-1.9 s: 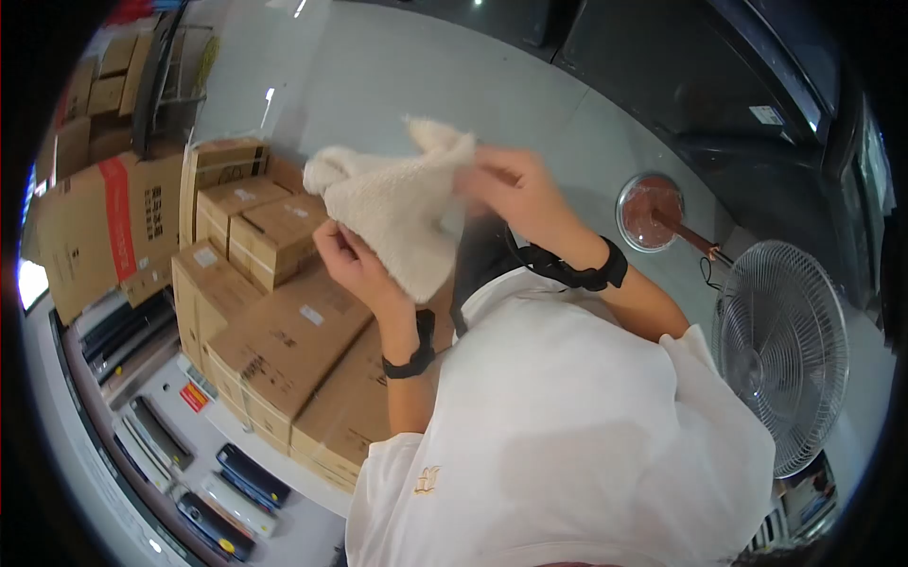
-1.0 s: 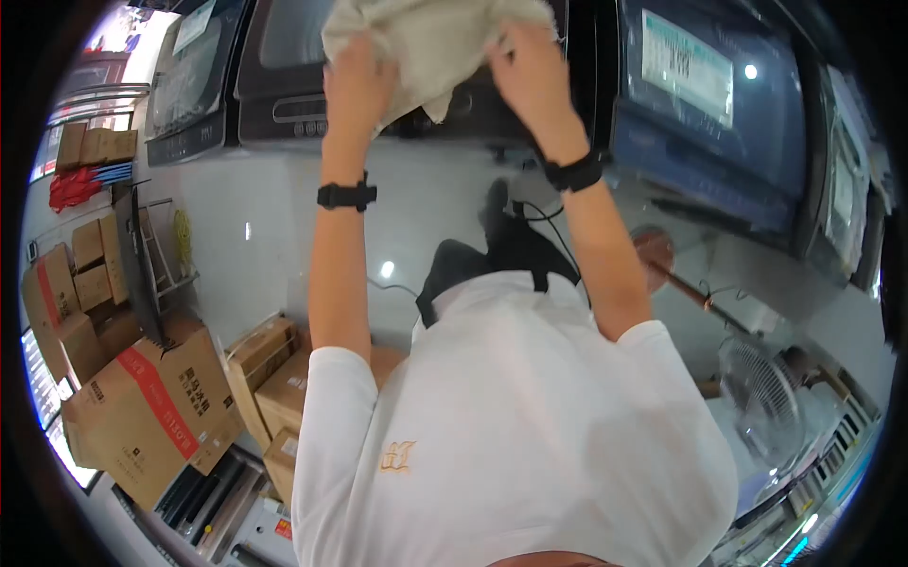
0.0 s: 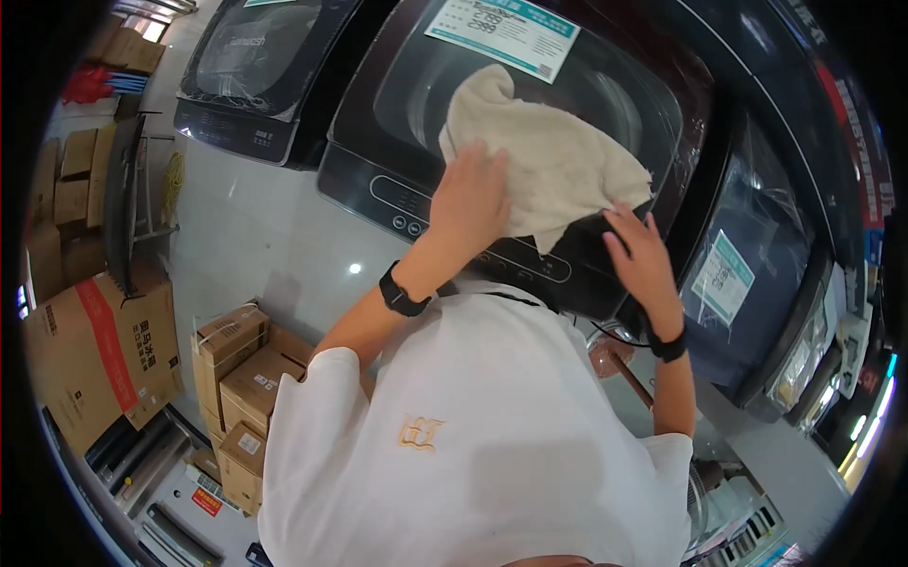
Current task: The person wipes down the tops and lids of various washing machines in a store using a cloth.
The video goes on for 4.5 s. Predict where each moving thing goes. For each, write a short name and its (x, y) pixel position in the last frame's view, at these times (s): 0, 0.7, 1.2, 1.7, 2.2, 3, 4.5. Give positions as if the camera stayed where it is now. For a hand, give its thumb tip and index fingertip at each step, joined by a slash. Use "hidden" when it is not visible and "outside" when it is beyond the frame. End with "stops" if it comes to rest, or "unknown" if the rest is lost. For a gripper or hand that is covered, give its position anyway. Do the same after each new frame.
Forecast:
beige cleaning cloth: (546, 159) (547, 120) (550, 95) (565, 42) (586, 14) outside (551, 188)
left hand: (504, 200)/(500, 151) (525, 137)/(533, 87) (528, 84)/(530, 38) (541, 44)/(538, 6) (563, 10)/outside outside (498, 188)/(518, 140)
right hand: (607, 237)/(608, 209) (578, 142)/(585, 112) (608, 119)/(614, 89) (608, 86)/(614, 63) (638, 43)/(644, 35) (545, 3)/(555, 10) (623, 257)/(645, 238)

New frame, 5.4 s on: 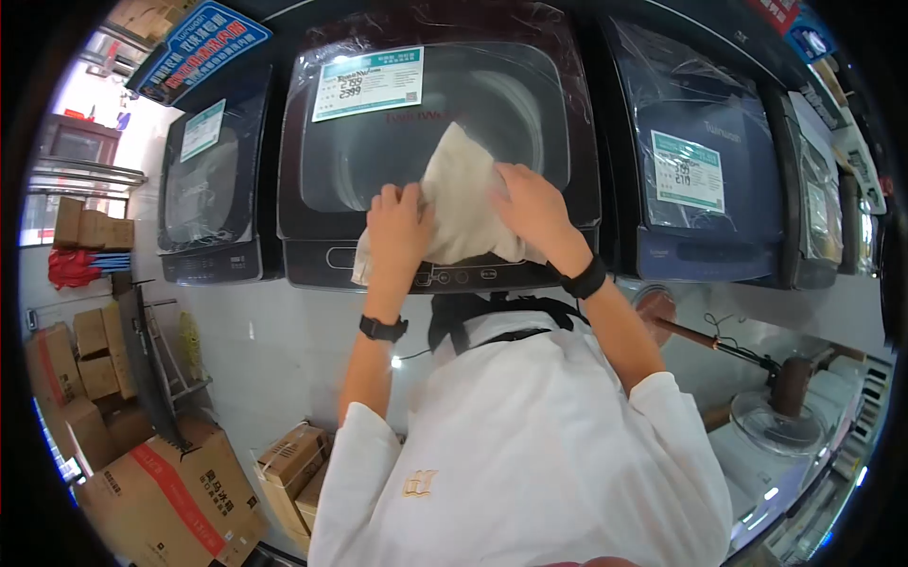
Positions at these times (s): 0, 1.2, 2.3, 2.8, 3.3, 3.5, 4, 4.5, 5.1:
beige cleaning cloth: (457, 206) (543, 221) (501, 83) (506, 160) (508, 161) (509, 168) outside (480, 141) (501, 146)
left hand: (425, 204)/(416, 187) (518, 222)/(522, 184) (464, 155)/(459, 131) (423, 212)/(439, 195) (460, 152)/(473, 129) (463, 126)/(467, 117) outside (389, 219)/(386, 198) (462, 138)/(460, 106)
right hand: (494, 188)/(500, 171) (599, 221)/(579, 217) (556, 101)/(550, 81) (566, 141)/(563, 137) (569, 125)/(572, 119) (597, 179)/(600, 177) (642, 128)/(634, 113) (574, 141)/(567, 125) (572, 226)/(571, 222)

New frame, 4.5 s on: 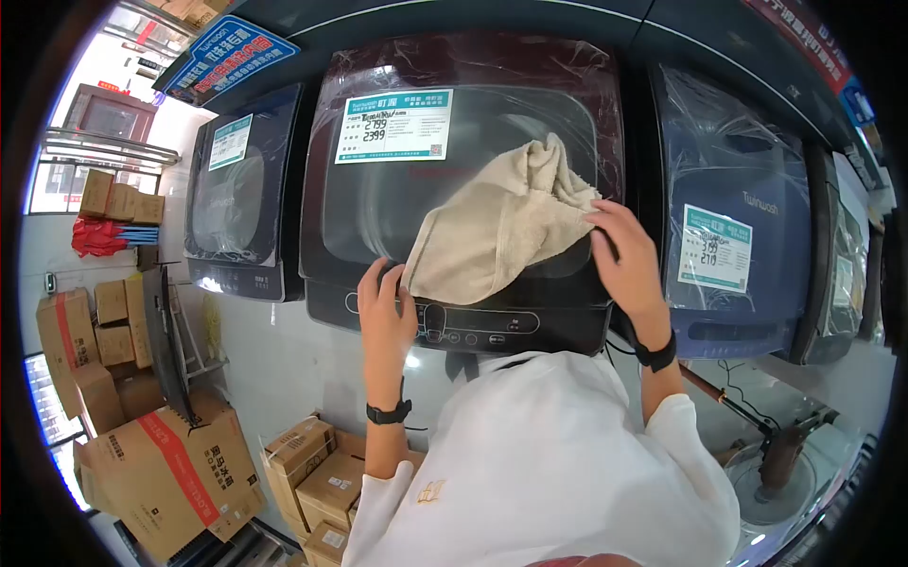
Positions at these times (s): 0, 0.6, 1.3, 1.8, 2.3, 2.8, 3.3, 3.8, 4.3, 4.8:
beige cleaning cloth: (499, 224) (522, 227) (507, 238) (489, 208) (459, 227) (390, 285) (327, 274) (242, 247) (250, 221) (223, 239)
left hand: (404, 289)/(403, 267) (486, 205)/(486, 169) (488, 291)/(453, 254) (489, 251)/(452, 220) (453, 225)/(433, 205) (383, 304)/(359, 286) (345, 313)/(325, 291) (241, 263)/(225, 255) (247, 229)/(232, 218) (231, 257)/(218, 245)
right hand: (597, 234)/(593, 217) (578, 327)/(579, 319) (536, 296)/(536, 240) (525, 249)/(509, 197) (488, 244)/(464, 207) (415, 303)/(385, 288) (345, 314)/(324, 284) (256, 247)/(248, 232) (259, 216)/(252, 208) (228, 257)/(224, 248)

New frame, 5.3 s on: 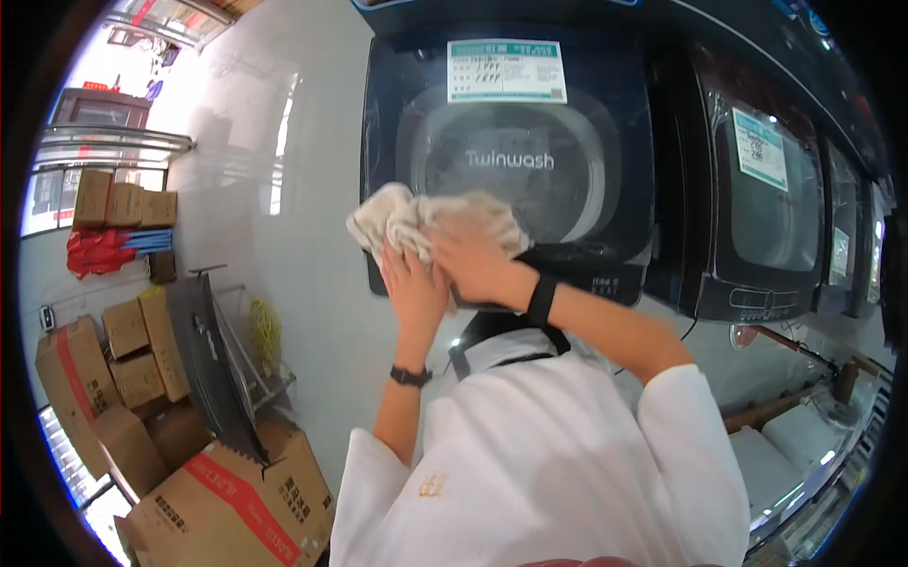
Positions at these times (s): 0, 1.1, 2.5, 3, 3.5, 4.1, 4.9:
beige cleaning cloth: (433, 234) (518, 157) (528, 165) (510, 154) (467, 179) (490, 233) (758, 294)
left hand: (436, 265)/(406, 241) (510, 186)/(500, 148) (518, 190)/(516, 161) (485, 157)/(475, 123) (443, 206)/(423, 173) (460, 273)/(444, 238) (721, 324)/(742, 295)
right hand: (452, 271)/(438, 251) (548, 196)/(537, 165) (541, 214)/(527, 192) (547, 172)/(527, 143) (490, 209)/(460, 180) (527, 249)/(520, 213) (755, 335)/(766, 320)

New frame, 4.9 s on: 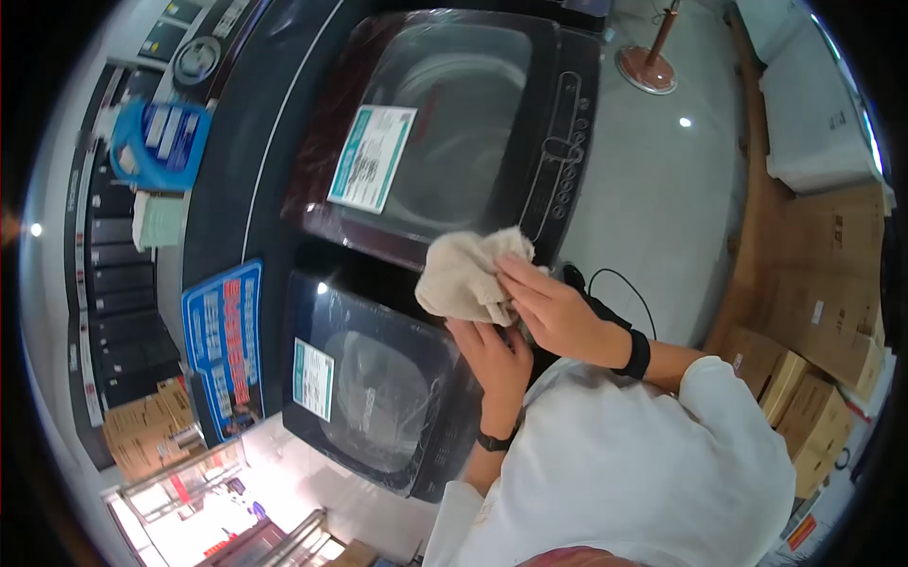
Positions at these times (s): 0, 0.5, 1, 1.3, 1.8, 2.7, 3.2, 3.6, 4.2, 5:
beige cleaning cloth: (475, 274) (511, 170) (508, 155) (501, 128) (481, 78) (417, 55) (472, 59) (497, 79) (458, 187) (377, 230)
left hand: (510, 321)/(476, 294) (535, 208)/(495, 187) (502, 142)/(466, 125) (496, 122)/(457, 100) (477, 94)/(440, 78) (425, 44)/(391, 57) (490, 80)/(459, 71) (524, 104)/(496, 95) (487, 210)/(462, 205) (399, 238)/(368, 239)
right hand: (519, 299)/(504, 275) (554, 197)/(547, 166) (553, 160)/(541, 126) (535, 102)/(519, 84) (489, 45)/(471, 35) (409, 38)/(395, 35) (509, 42)/(487, 39) (526, 89)/(504, 71) (515, 189)/(485, 180) (393, 226)/(375, 222)

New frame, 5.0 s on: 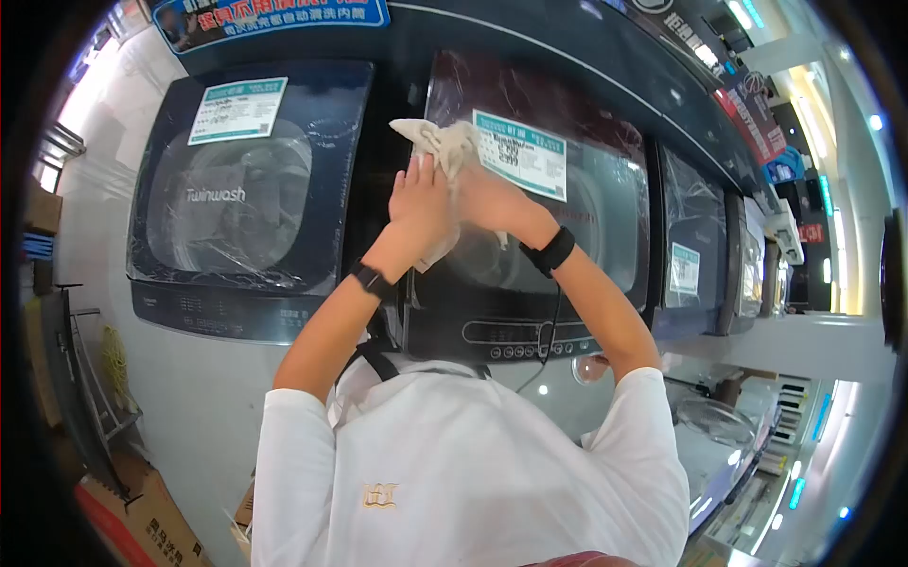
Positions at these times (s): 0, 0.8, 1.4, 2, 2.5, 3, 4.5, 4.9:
beige cleaning cloth: (447, 177) (449, 133) (459, 282) (533, 307) (592, 333) (619, 340) (695, 297) (697, 297)
left hand: (442, 203)/(434, 165) (450, 138)/(444, 107) (438, 319)/(440, 266) (500, 336)/(511, 301) (572, 345)/(589, 317) (602, 349)/(619, 323) (689, 303)/(695, 283) (696, 305)/(702, 286)
right hand: (456, 196)/(455, 173) (437, 196)/(454, 167) (481, 339)/(487, 314) (542, 350)/(551, 337) (589, 374)/(592, 367) (605, 387)/(612, 377) (705, 305)/(704, 298) (703, 320)/(702, 311)

